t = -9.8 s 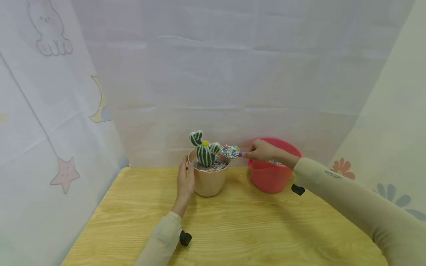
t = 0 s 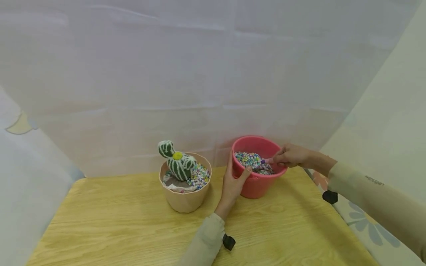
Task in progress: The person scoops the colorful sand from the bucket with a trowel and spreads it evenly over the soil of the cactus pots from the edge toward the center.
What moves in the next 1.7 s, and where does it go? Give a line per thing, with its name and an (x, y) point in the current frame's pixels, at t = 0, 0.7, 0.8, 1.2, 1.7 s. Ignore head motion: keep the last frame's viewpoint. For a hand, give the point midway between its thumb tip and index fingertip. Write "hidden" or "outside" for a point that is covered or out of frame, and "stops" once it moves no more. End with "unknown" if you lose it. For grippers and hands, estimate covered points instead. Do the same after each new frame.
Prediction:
small trowel with pink handle and purple neck: (264, 161) (269, 163) (269, 163) (273, 162) (273, 164)
left hand: (234, 159) (234, 159) (234, 159) (235, 164) (231, 176)
right hand: (267, 165) (274, 167) (275, 168) stops

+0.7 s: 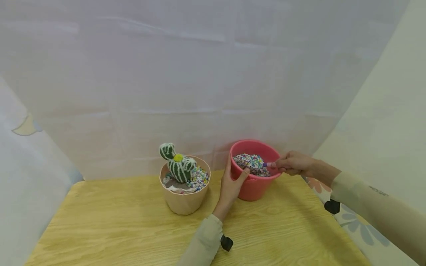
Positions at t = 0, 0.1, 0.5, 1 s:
left hand: (233, 161) (232, 161) (233, 165) (230, 177)

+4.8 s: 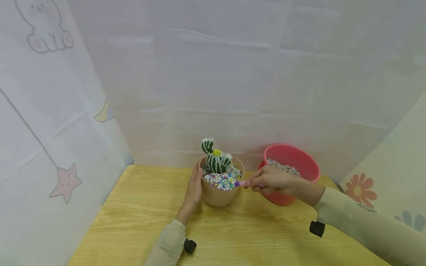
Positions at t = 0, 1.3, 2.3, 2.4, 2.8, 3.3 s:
small trowel with pink handle and purple neck: (237, 184) (233, 182) (230, 182) (230, 183) (228, 183) (233, 178)
right hand: (242, 189) (237, 185) (232, 184) (231, 185) (230, 185) (238, 181)

